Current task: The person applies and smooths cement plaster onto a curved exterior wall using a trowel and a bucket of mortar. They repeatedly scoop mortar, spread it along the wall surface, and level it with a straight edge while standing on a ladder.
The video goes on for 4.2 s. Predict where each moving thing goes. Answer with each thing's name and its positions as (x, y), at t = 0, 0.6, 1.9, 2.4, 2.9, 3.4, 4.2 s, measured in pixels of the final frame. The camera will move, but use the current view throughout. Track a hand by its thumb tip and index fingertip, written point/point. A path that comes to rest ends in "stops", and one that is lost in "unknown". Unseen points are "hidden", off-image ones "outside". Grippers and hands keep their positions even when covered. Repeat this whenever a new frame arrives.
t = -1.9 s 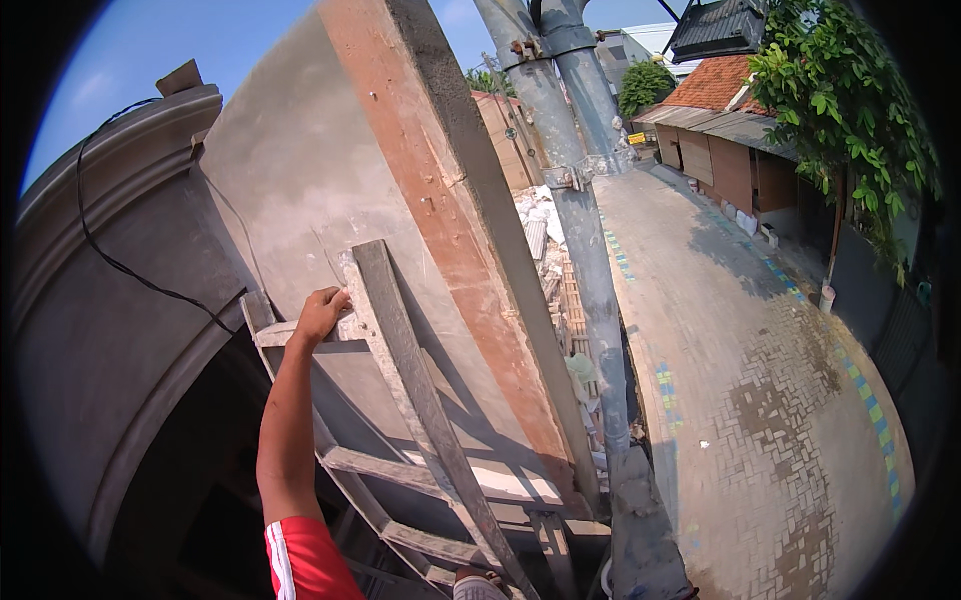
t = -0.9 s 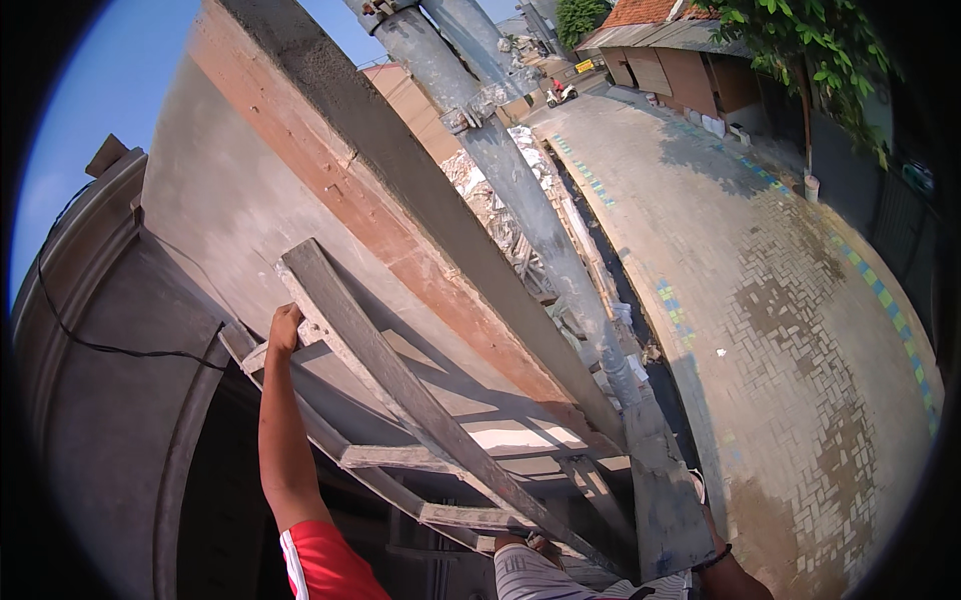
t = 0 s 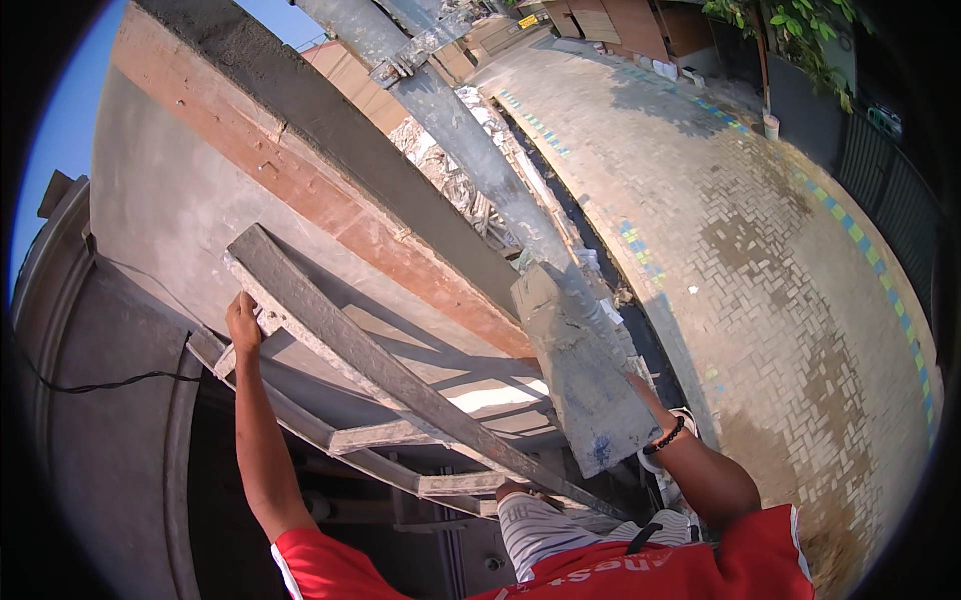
rectangular plastering trowel: (583, 375) (522, 290) (433, 246) (430, 282) (496, 338) (502, 292) (447, 229)
left hand: (244, 292)/(250, 297) (323, 219)/(265, 148) unknown
right hand: (599, 380)/(580, 375) (533, 278)/(513, 278) (451, 230)/(452, 229) (449, 292)/(449, 273) (523, 342)/(512, 328) (516, 265)/(504, 263) (460, 196)/(447, 194)

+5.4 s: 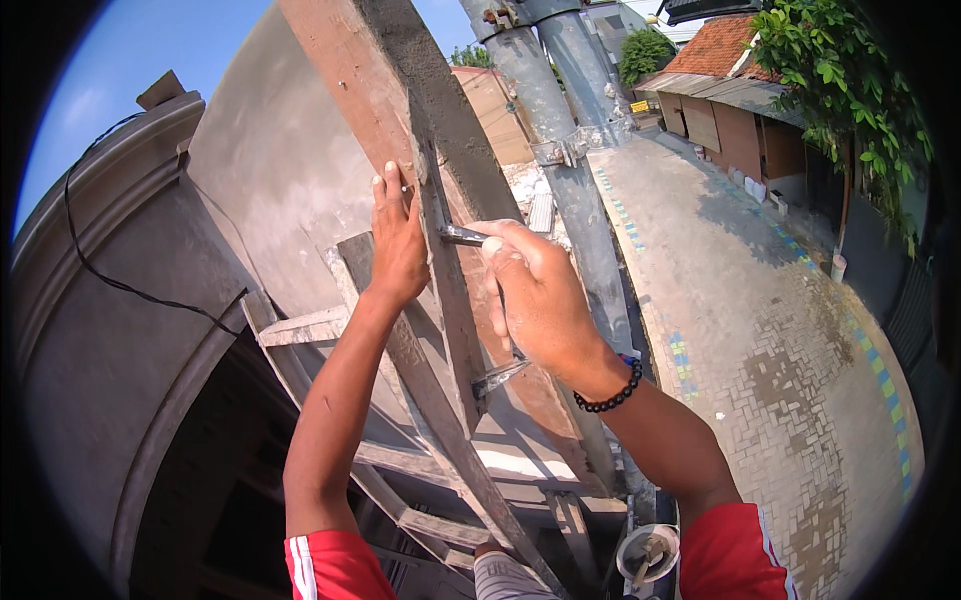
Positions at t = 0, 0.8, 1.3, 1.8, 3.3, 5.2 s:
rectangular plastering trowel: (453, 285) (546, 299) (499, 195) (489, 188) (531, 302) (574, 388)
right hand: (500, 243)/(477, 235) (567, 292)/(555, 284) (524, 162)/(514, 162) (512, 145)/(500, 147) (564, 275)/(543, 267) (595, 375)/(585, 372)

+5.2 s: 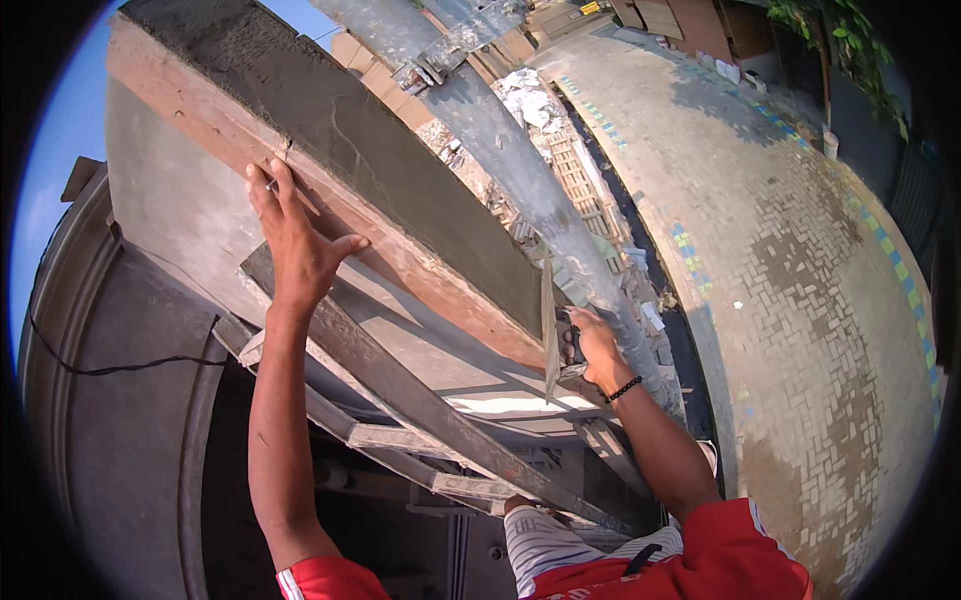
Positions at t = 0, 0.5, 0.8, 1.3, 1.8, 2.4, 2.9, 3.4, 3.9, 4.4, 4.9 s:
rectangular plastering trowel: (554, 330) (464, 244) (403, 181) (356, 143) (251, 122) (578, 330) (547, 307) (564, 346) (533, 313) (533, 336) (562, 346)
left hand: (356, 238)/(275, 157) (366, 241)/(284, 158) (366, 237)/(288, 155) (372, 231)/(294, 154) (374, 236)/(307, 158) (360, 234)/(281, 155) stops
right hand: (574, 311)/(563, 309) (486, 216)/(473, 212) (425, 143)/(411, 146) (368, 92)/(362, 98) (250, 43)/(245, 62) (593, 316)/(583, 308) (561, 295)/(552, 293) (586, 327)/(570, 320) (553, 296)/(542, 294) (562, 329)/(542, 321) (581, 331)/(571, 329)

